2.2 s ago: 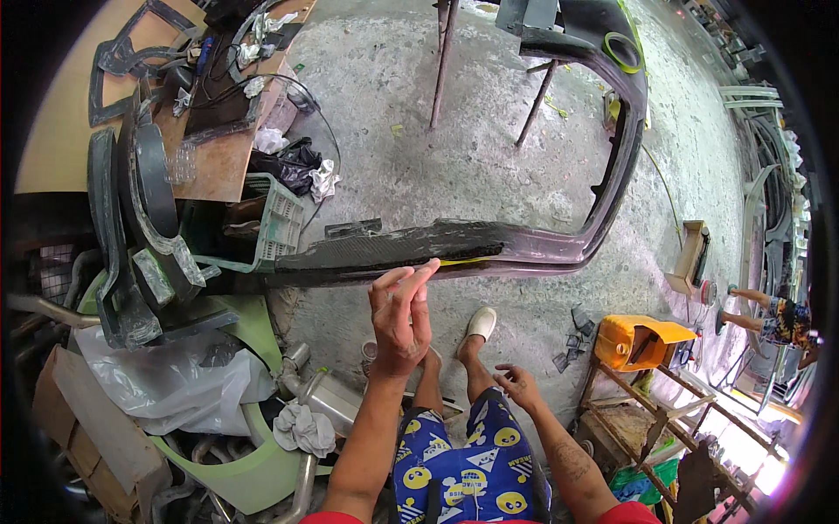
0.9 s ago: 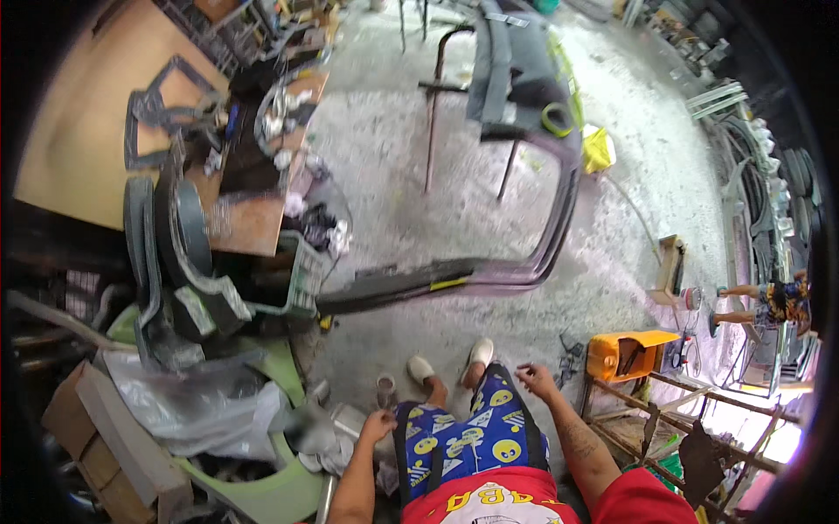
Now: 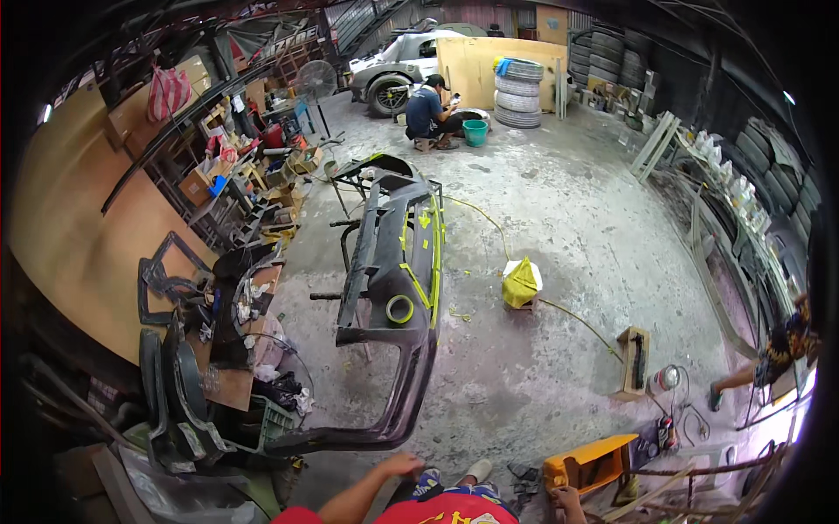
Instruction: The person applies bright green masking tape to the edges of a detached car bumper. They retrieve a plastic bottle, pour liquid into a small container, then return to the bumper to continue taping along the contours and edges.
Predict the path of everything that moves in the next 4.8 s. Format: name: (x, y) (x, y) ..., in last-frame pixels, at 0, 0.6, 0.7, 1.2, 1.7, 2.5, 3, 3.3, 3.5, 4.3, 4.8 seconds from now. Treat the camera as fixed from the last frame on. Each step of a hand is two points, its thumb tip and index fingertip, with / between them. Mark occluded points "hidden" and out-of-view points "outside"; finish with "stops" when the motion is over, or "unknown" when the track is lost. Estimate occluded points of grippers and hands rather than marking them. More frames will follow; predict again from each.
thin metal knife blade: hidden hidden hidden hidden (382, 230) (396, 238) (476, 412) (460, 471) (422, 510) (276, 491) (276, 444)
left hand: (423, 468)/(417, 472) (460, 285)/(463, 291) (438, 254)/(441, 260) (386, 221)/(386, 225) (383, 226)/(381, 236) (406, 236)/(409, 244) (494, 395)/(495, 397) (479, 469)/(484, 469) (436, 520)/(442, 518) (258, 505)/(266, 503) (260, 438)/(269, 443)
right hand: (546, 492)/(546, 494) (563, 423)/(561, 428) (566, 403)/(565, 408) (537, 281)/(538, 285) (526, 258)/(528, 261) (500, 249)/(503, 253) (478, 303)/(478, 304) (484, 340)/(484, 338) (470, 375)/(465, 372) (366, 478)/(372, 471) (352, 487)/(361, 486)

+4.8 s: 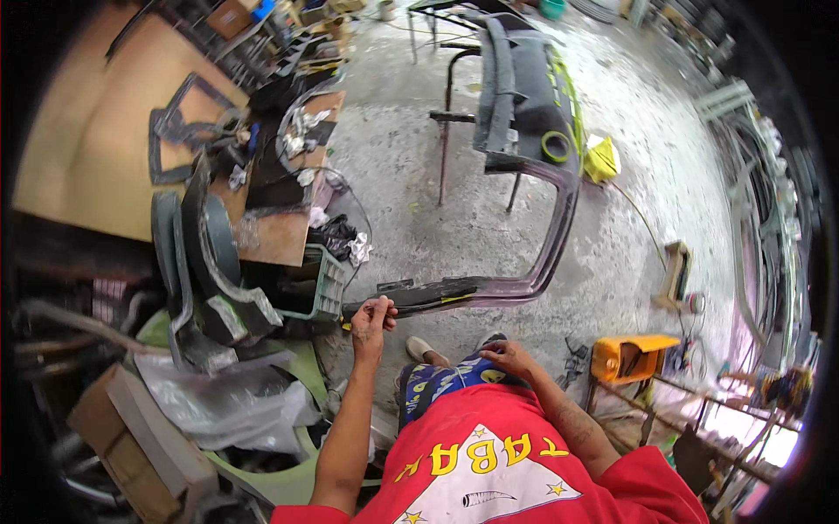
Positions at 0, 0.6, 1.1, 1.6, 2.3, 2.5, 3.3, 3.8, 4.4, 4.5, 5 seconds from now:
thin metal knife blade: (404, 305) (418, 283) (412, 270) (396, 274) (437, 282) (443, 288) (450, 295) stops
left hand: (381, 299)/(389, 304) (405, 272)/(407, 280) (388, 243)/(390, 249) (376, 244)/(379, 250) (420, 279)/(425, 276) (430, 286)/(433, 284) (437, 297)/(445, 292) (437, 295)/(442, 292) stops
right hand: (482, 354)/(483, 352) (449, 364)/(464, 341) (418, 311)/(459, 304) (409, 307)/(449, 301) (399, 313)/(441, 305) (402, 310)/(445, 306) (398, 306)/(443, 303) stops

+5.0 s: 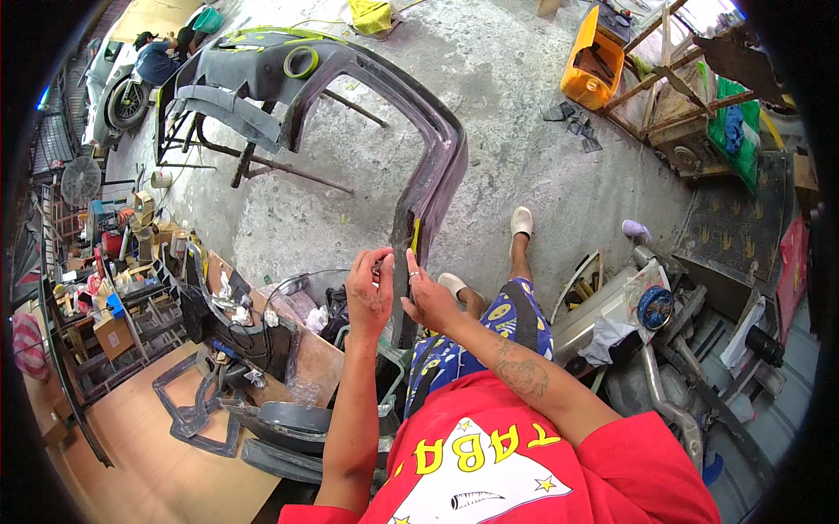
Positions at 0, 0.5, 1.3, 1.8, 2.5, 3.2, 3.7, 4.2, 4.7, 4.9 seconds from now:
right hand: (404, 303)/(416, 253) (408, 296)/(425, 248) (409, 288)/(424, 240) (414, 275)/(422, 233) (412, 290)/(425, 241) stops

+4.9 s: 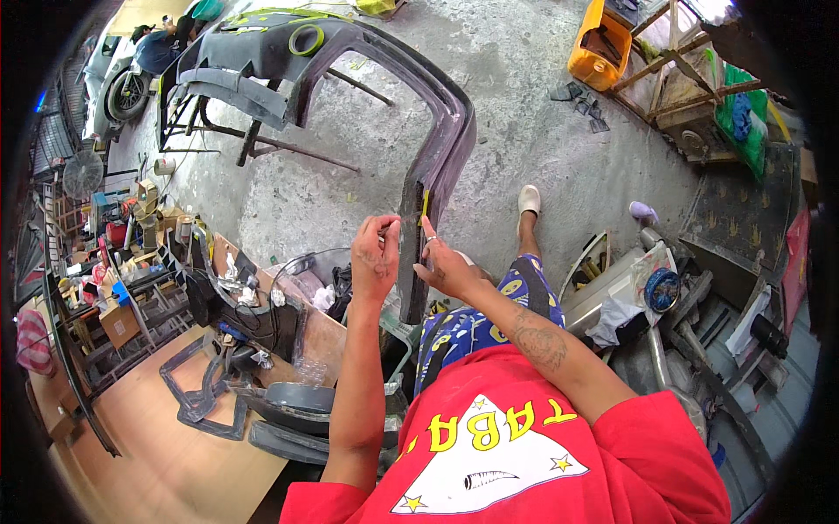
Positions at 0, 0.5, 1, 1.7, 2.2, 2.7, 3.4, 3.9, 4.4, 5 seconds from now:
thin metal knife blade: (402, 219) (390, 224) (383, 231) (381, 229) (380, 229) (382, 229) (397, 218) (397, 229) (380, 239) (377, 238)
left hand: (396, 224)/(395, 222) (376, 238)/(377, 233) (366, 246)/(368, 242) (363, 244)/(364, 238) (364, 245)/(365, 240) (365, 246)/(366, 241) (385, 235)/(386, 229) (382, 246)/(383, 240) (363, 259)/(365, 253) (359, 261)/(362, 255)
right hand: (418, 268)/(428, 216) (421, 273)/(429, 222) (431, 265)/(424, 220) (434, 265)/(423, 218) (434, 269)/(425, 222) (433, 270)/(420, 226) (445, 267)/(443, 224) (432, 248)/(436, 200) (421, 236)/(434, 191) (416, 253)/(430, 207)

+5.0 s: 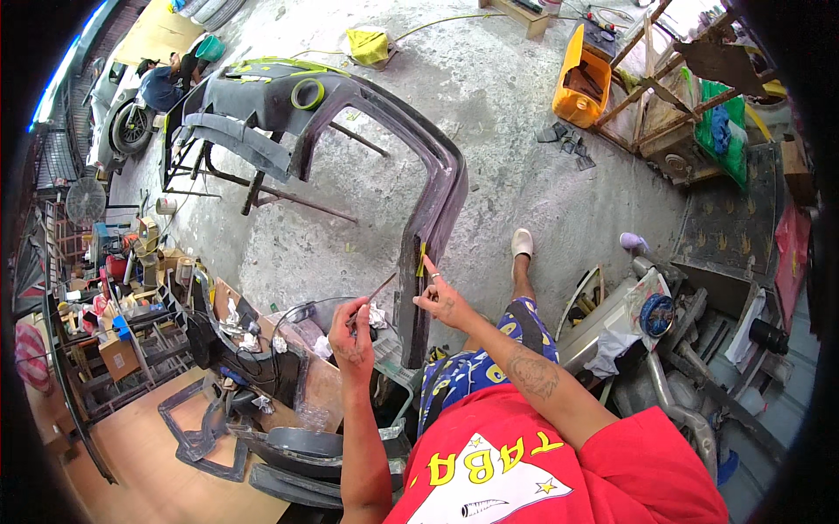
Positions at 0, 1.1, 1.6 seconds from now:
thin metal knife blade: (379, 288) (404, 271) (405, 268)
left hand: (363, 310)/(365, 304) (399, 285)/(398, 277) (398, 284)/(397, 276)

